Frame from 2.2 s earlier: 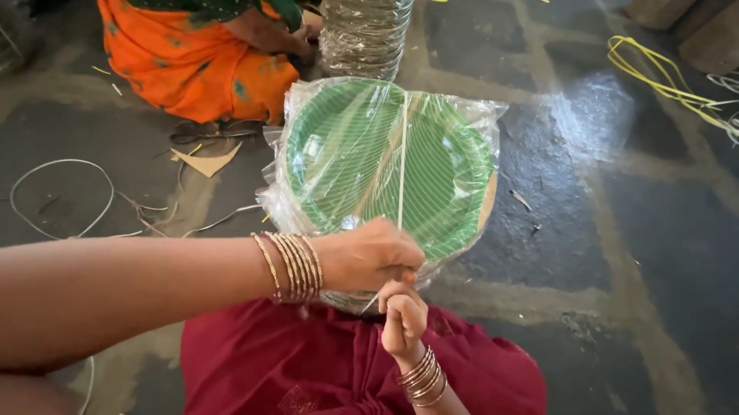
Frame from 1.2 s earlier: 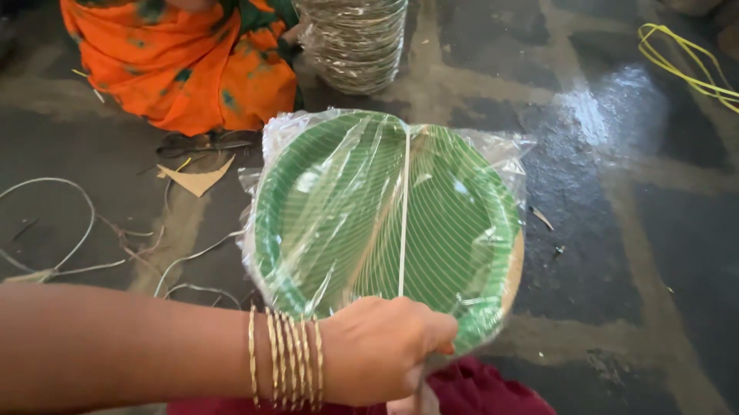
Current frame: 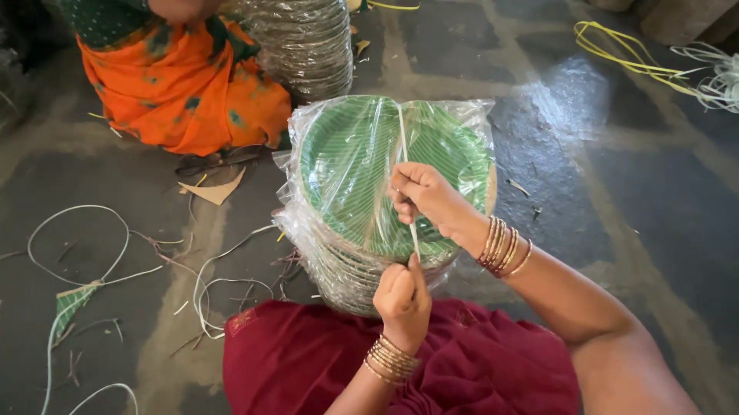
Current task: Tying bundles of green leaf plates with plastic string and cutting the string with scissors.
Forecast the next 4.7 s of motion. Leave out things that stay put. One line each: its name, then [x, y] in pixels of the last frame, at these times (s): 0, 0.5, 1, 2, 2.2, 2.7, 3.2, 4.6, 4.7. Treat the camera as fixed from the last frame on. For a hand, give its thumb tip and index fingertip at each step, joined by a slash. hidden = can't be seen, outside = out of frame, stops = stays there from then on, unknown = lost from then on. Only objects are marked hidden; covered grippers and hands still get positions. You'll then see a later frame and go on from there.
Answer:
white plastic string: [406, 164] [406, 195] [405, 191] [407, 188] [412, 181] [421, 170] [421, 187] [408, 186] [407, 184]
left hand: [413, 258]/[409, 294] [412, 255]/[400, 289] [429, 284]/[423, 303] [423, 257]/[408, 277] [419, 253]/[408, 282] [425, 256]/[412, 283] [430, 260]/[416, 280] [404, 263]/[402, 266] [401, 262]/[398, 266]
right hand: [392, 179]/[401, 191] [427, 220]/[422, 210] [410, 258]/[410, 251] [418, 224]/[419, 224] [413, 221]/[416, 213] [440, 232]/[429, 224] [449, 229]/[436, 216] [448, 258]/[431, 262] [444, 259]/[431, 265]

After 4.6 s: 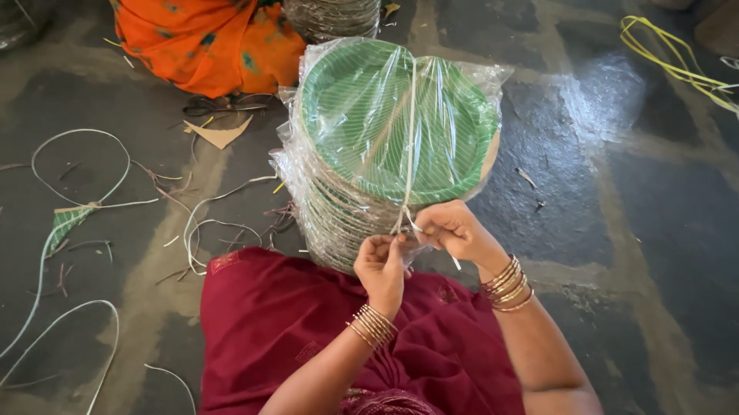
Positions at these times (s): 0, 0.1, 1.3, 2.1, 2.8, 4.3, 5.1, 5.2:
left hand: [399, 238]/[396, 241] [395, 237]/[392, 241] [389, 246]/[387, 234] [395, 231]/[389, 236] [388, 240]/[383, 235] [400, 228]/[402, 233] [382, 250]/[376, 228] [380, 257]/[379, 235]
right hand: [441, 235]/[424, 237] [437, 236]/[423, 239] [432, 240]/[421, 245] [427, 234]/[417, 238] [428, 239]/[413, 243] [429, 238]/[420, 243] [402, 252]/[396, 251] [400, 251]/[395, 251]

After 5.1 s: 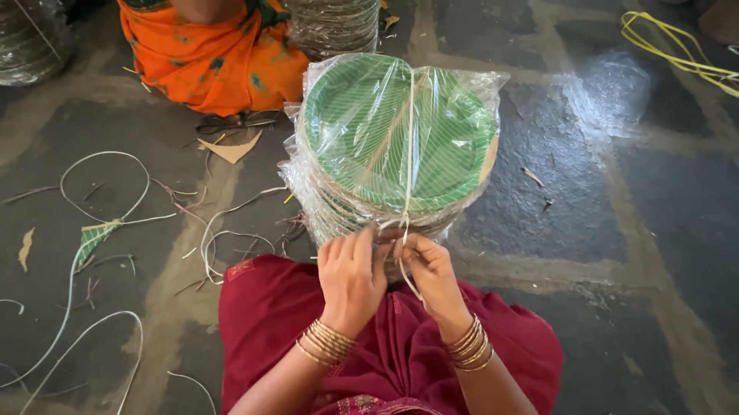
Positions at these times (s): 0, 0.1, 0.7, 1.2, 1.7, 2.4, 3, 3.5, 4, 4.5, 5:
white plastic string: [410, 167] [408, 169] [415, 166] [412, 166] [417, 169] [413, 173] [411, 173] [414, 182] [426, 177] [413, 178] [409, 168]
left hand: [378, 252]/[370, 230] [378, 259]/[375, 237] [393, 239]/[395, 229] [394, 254]/[403, 228] [395, 243]/[400, 236] [394, 244]/[388, 247] [390, 253]/[403, 246] [375, 245]/[386, 241] [373, 260]/[384, 240] [393, 278]/[393, 266] [391, 244]/[388, 238]
right hand: [400, 253]/[394, 253] [398, 252]/[393, 253] [397, 248]/[408, 237] [418, 249]/[409, 239] [410, 243]/[401, 235] [410, 238]/[401, 232] [411, 253]/[421, 245] [445, 249]/[440, 252] [468, 248]/[463, 251] [413, 269]/[411, 266] [402, 262]/[406, 255]

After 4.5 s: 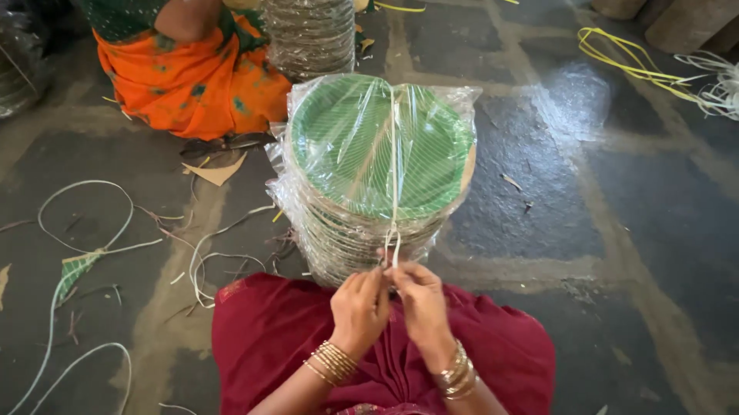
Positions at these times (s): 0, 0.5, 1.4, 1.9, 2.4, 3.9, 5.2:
plastic-wrapped stack of green leaf plates: [374, 174] [374, 174] [374, 174] [374, 174] [374, 174] [374, 174] [346, 187]
white plastic string: [395, 182] [390, 172] [393, 174] [395, 171] [393, 168] [396, 179] [332, 196]
left hand: [379, 281]/[380, 269] [376, 247]/[373, 241] [385, 249]/[380, 247] [378, 258]/[380, 249] [373, 248]/[380, 246] [385, 256]/[392, 248] [262, 202]/[254, 156]
right hand: [399, 271]/[397, 268] [388, 265]/[391, 258] [399, 250]/[394, 237] [389, 245]/[390, 234] [393, 246]/[397, 237] [430, 268]/[423, 273] [429, 258]/[403, 256]

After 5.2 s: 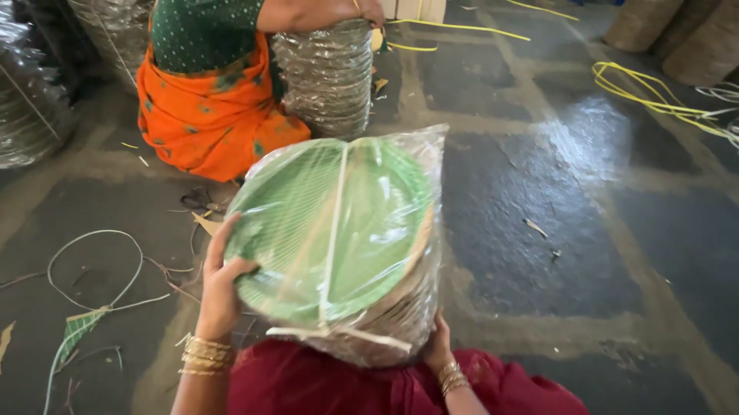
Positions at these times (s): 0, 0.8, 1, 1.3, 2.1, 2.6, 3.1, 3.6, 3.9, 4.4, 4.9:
plastic-wrapped stack of green leaf plates: [341, 248] [419, 287] [414, 276] [403, 272] [380, 236] [385, 235] [401, 240] [415, 267] [421, 248] [411, 277] [409, 272]
white plastic string: [333, 248] [394, 360] [398, 321] [387, 315] [364, 273] [373, 265] [389, 266] [425, 255] [423, 223] [418, 276] [415, 254]
left hand: [253, 266]/[247, 218] [303, 306]/[313, 295] [295, 293]/[308, 292] [310, 299]/[290, 281] [375, 302]/[360, 250] [377, 286]/[365, 253] [293, 244]/[292, 241] [333, 288]/[317, 290] [346, 281]/[309, 244] [308, 285]/[306, 265] [319, 271]/[314, 249]
right hand: [440, 307]/[412, 304] [529, 286]/[543, 286] [518, 272]/[531, 277] [565, 326]/[551, 301] [568, 345]/[556, 336] [519, 327]/[525, 315] [460, 324]/[510, 290] [496, 272]/[521, 260] [502, 244]/[525, 240] [491, 309]/[518, 305] [332, 275]/[342, 244]

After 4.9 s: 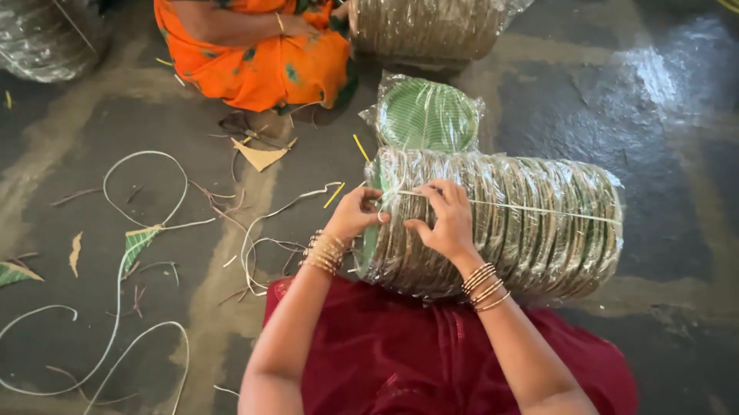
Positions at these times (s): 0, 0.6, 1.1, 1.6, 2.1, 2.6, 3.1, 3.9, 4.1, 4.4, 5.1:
plastic-wrapped stack of green leaf plates: [492, 226] [489, 221] [485, 215] [456, 207] [477, 199] [500, 196] [509, 193] [509, 186] [512, 184] [520, 196] [485, 199]
white plastic string: [497, 205] [494, 203] [495, 207] [465, 198] [480, 191] [515, 169] [518, 172] [512, 145] [514, 144] [520, 175] [494, 182]
left hand: [386, 216]/[380, 192] [391, 217]/[377, 208] [374, 211]/[374, 210] [369, 189]/[351, 181] [543, 254]/[552, 209] [578, 226]/[585, 188] [567, 221]/[577, 193] [574, 190]/[555, 156] [574, 183]/[556, 151] [573, 234]/[545, 193] [444, 193]/[406, 176]
right hand: [405, 223]/[418, 190] [404, 221]/[413, 205] [417, 222]/[429, 202] [566, 240]/[592, 216] [553, 256]/[602, 232] [588, 215]/[624, 212] [575, 218]/[615, 203] [691, 288]/[678, 282] [686, 280]/[676, 277] [675, 272]/[667, 270] [583, 239]/[561, 232]

